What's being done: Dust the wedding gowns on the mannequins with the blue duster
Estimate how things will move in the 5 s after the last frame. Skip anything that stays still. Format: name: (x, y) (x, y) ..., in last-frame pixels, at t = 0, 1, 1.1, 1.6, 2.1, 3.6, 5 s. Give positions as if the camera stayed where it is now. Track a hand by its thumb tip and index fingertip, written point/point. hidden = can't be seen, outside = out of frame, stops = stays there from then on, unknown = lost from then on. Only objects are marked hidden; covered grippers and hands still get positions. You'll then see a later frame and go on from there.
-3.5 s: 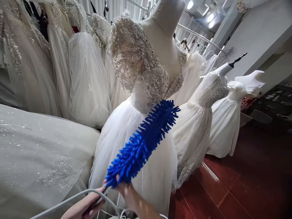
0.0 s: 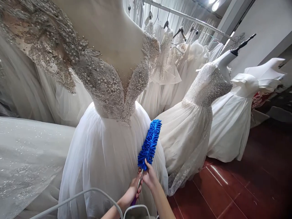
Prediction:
blue microfiber duster: (149, 147) (162, 131) (155, 121) (157, 137) (152, 135) (156, 130) (157, 122)
left hand: (141, 169)/(142, 180) (156, 154)/(158, 163) (154, 149)/(156, 157) (158, 160)/(162, 168) (155, 157)/(157, 165) (156, 148)/(160, 158) (163, 138)/(163, 145)
right hand: (145, 157)/(142, 162) (159, 142)/(156, 147) (155, 136)/(152, 141) (157, 147)/(155, 153) (153, 145)/(152, 152) (156, 137)/(154, 145) (158, 129)/(156, 134)

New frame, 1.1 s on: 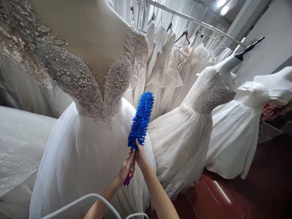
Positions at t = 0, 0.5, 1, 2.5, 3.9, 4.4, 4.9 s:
blue microfiber duster: (140, 123) (143, 141) (137, 138) (143, 133) (146, 125) (142, 126) (137, 116)
left hand: (133, 154)/(135, 162) (138, 166)/(141, 176) (134, 163)/(136, 172) (139, 153)/(142, 164) (149, 143)/(149, 150) (146, 146)/(147, 152) (142, 139)/(144, 147)
right hand: (137, 140)/(134, 144) (140, 152)/(137, 158) (136, 149)/(133, 156) (141, 141)/(138, 149) (145, 133)/(143, 137) (140, 136)/(139, 139) (137, 128)/(135, 133)

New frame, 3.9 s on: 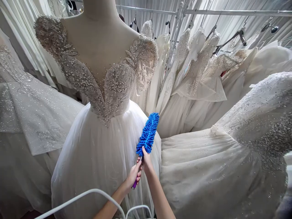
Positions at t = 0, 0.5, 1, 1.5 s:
blue microfiber duster: (147, 137) (143, 137) (138, 124) (148, 116)
left hand: (141, 159)/(141, 168) (139, 161)/(139, 170) (135, 151)/(136, 161) (141, 145)/(141, 154)
right hand: (143, 145)/(140, 149) (138, 147)/(137, 150) (134, 137)/(131, 141) (141, 131)/(138, 136)

